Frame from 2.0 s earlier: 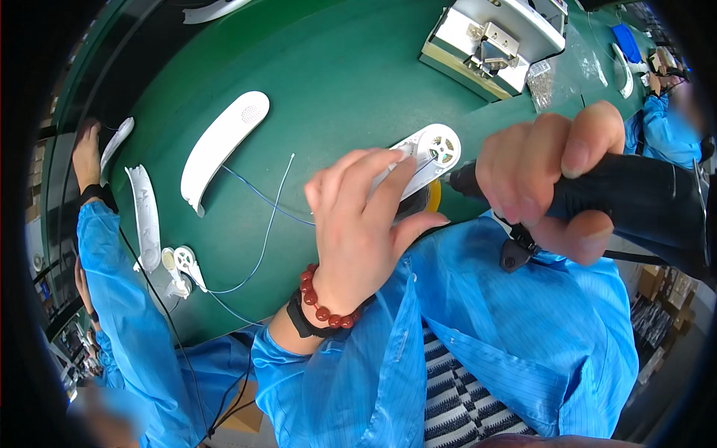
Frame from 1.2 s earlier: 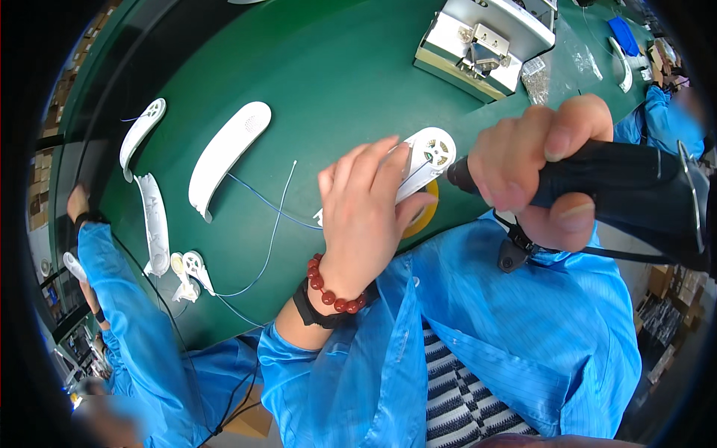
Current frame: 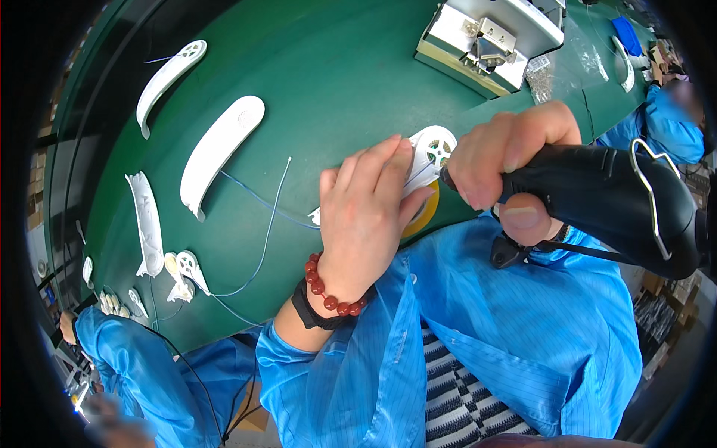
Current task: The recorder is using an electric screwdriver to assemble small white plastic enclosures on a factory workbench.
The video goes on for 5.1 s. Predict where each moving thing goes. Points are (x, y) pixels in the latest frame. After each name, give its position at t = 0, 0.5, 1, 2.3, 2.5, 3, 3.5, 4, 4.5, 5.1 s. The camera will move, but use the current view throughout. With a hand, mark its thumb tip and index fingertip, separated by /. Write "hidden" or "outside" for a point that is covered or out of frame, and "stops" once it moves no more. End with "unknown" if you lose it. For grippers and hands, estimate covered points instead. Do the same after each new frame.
black electric screwdriver: (583, 193) (636, 68) (619, 51) (610, 45) (613, 45) (607, 26) (589, 238) (561, 283) (574, 284) (663, 184)
white curved enclosure with wires: (392, 170) (405, 179) (410, 176) (408, 179) (409, 179) (410, 183) (394, 191) (393, 205) (409, 205) (449, 18)
left hand: (418, 193)/(406, 149) (420, 203)/(406, 157) (425, 202)/(412, 157) (424, 202)/(411, 157) (424, 202)/(411, 157) (425, 215)/(401, 158) (410, 213)/(390, 163) (420, 228)/(403, 215) (428, 231)/(410, 217) (362, 112)/(345, 88)
right hand: (506, 245)/(506, 159) (621, 46)/(605, 27) (593, 20)/(583, 26) (566, 15)/(565, 21) (573, 13)/(570, 20) outside/(555, 12) (576, 315)/(561, 181) (511, 337)/(489, 192) (458, 310)/(465, 239) (689, 253)/(688, 175)

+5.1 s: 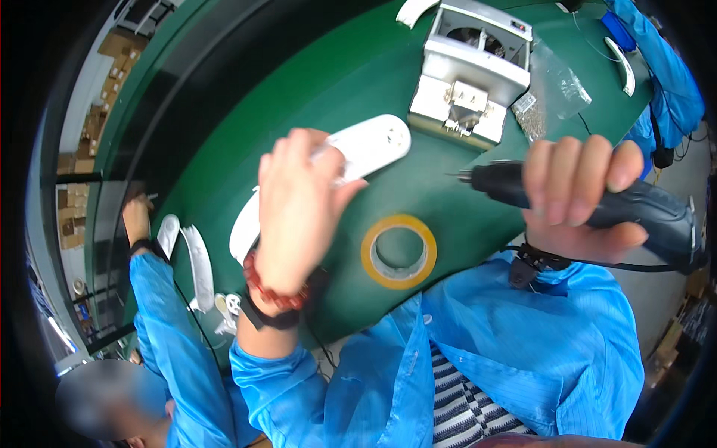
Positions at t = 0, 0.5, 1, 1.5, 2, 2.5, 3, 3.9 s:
black electric screwdriver: (588, 204) (571, 210) (562, 210) (559, 216) (559, 214) (548, 203) (558, 162) (565, 94)
white curved enclosure with wires: (342, 155) (334, 5) outside outside outside outside outside hidden
white curved enclosure with wires: (417, 9) (417, 9) (446, 19) outside outside (281, 33) (261, 148) (318, 257)
left hand: (347, 186)/(329, 171) (354, 32)/(337, 10) (427, 5)/(428, 8) (447, 14)/(452, 7) (442, 12)/(447, 1) (319, 24)/(311, 20) (191, 197)/(175, 188) (260, 295)/(246, 278)
right hand: (637, 264)/(619, 185) (517, 189)/(536, 171) (508, 191)/(526, 170) (507, 196)/(526, 178) (507, 195)/(524, 170) (496, 188)/(515, 168) (506, 161)/(520, 147) (509, 78)/(506, 60)

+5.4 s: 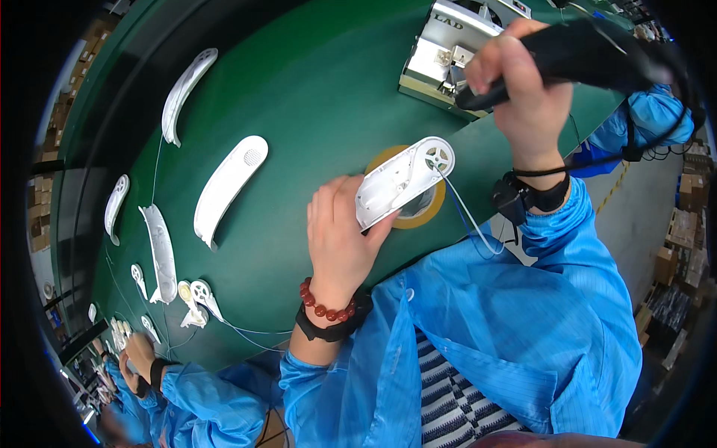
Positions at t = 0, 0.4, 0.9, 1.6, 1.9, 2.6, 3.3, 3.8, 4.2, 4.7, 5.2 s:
black electric screwdriver: (560, 58) (549, 126) (539, 173) (554, 334) (622, 247) (601, 295) outside outside outside outside (666, 390)
white curved enclosure with wires: (394, 183) (396, 190) (386, 209) (379, 247) (373, 258) (364, 284) (360, 288) (353, 295) (347, 301) (342, 299) (345, 294)
left hand: (389, 215)/(359, 172) (395, 218)/(367, 171) (388, 231)/(358, 185) (380, 259)/(348, 222) (377, 273)/(343, 228) (371, 289)/(338, 252) (368, 289)/(334, 258) unknown
right hand: (515, 47)/(506, 46) (515, 166)/(479, 92) (443, 197)/(426, 125) (518, 339)/(476, 255) (603, 201)/(584, 189) (571, 244)/(557, 237) outside outside/(399, 444) outside outside (664, 360)/(652, 266)

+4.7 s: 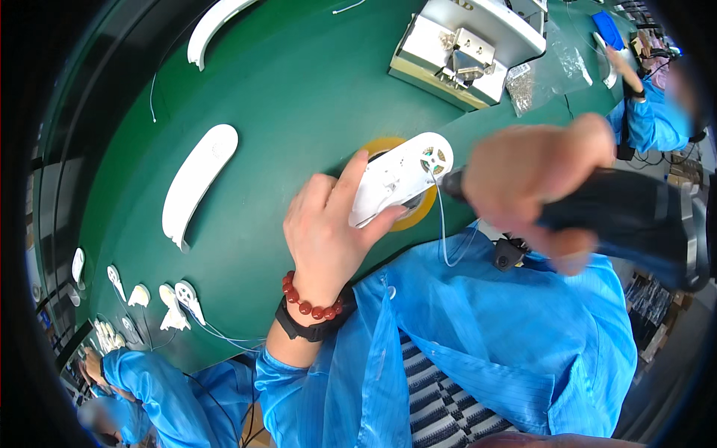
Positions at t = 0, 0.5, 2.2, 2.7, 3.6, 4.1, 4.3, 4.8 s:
black electric screwdriver: (594, 211) (592, 46) (539, 122) (549, 131) (559, 128) (573, 29) (577, 29) (585, 29)
white curved enclosure with wires: (391, 181) (394, 176) (395, 152) (392, 156) (234, 9) stops
white curved enclosure with wires: (78, 265) (78, 265) (78, 265) (78, 265) (86, 174) (89, 162) (87, 165) (381, 181)
left hand: (387, 212)/(362, 156) (396, 208)/(364, 155) (409, 180)/(383, 132) (403, 184)/(376, 137) (120, 130)/(109, 131) (97, 148)/(84, 154) (105, 122)/(84, 109) (416, 207)/(396, 134)
right hand: (564, 268)/(558, 178) (559, 15)/(553, 23) (486, 184)/(467, 111) (480, 183)/(471, 118) (516, 127)/(512, 117) (547, 24)/(533, 9) (528, 17)/(523, 4) (532, 9)/outside

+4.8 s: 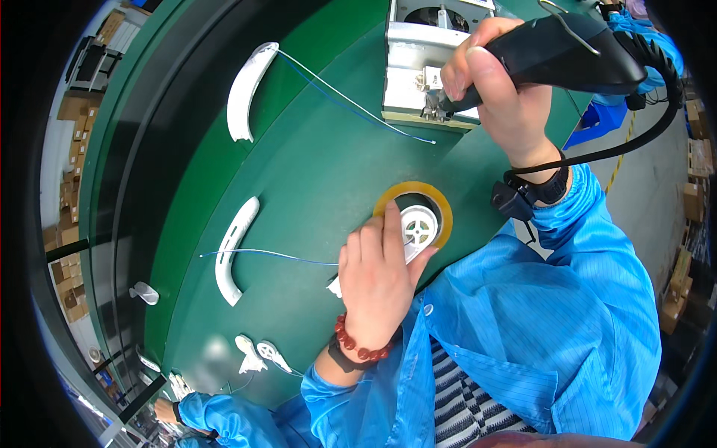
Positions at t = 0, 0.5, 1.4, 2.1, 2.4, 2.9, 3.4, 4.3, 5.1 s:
black electric screwdriver: (543, 58) (549, 59) (452, 307) (448, 285) (452, 287) (482, 266) (588, 156) (534, 63) (568, 110)
white curved enclosure with wires: (390, 246) (396, 241) (384, 270) (382, 268) (382, 269) (383, 269) (390, 266) (387, 258) (385, 262)
left hand: (425, 251)/(393, 206) (429, 239)/(397, 197) (416, 268)/(380, 237) (415, 266)/(382, 236) (417, 266)/(385, 236) (416, 268)/(384, 239) (422, 268)/(387, 234) (414, 266)/(379, 234) (416, 266)/(381, 234)
right hand: (478, 60)/(474, 41) (472, 53)/(479, 64) (421, 345)/(384, 263) (413, 319)/(384, 244) (408, 314)/(391, 232) (370, 291)/(383, 243) (622, 141)/(576, 108) (461, 54)/(470, 55) (539, 89)/(510, 67)

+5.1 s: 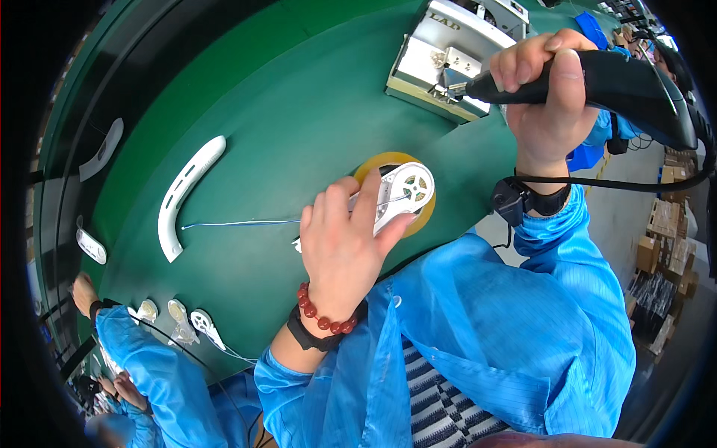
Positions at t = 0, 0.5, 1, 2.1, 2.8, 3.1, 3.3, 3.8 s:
black electric screwdriver: (588, 84) (565, 61) (551, 56) (532, 210) (565, 70) (554, 63) (552, 52) (543, 160)
right hand: (570, 64)/(552, 44) (533, 43)/(523, 29) (513, 42)/(502, 36) (490, 258)/(483, 189) (550, 53)/(533, 36) (531, 47)/(520, 31) (520, 25)/(515, 42) (570, 193)/(520, 120)

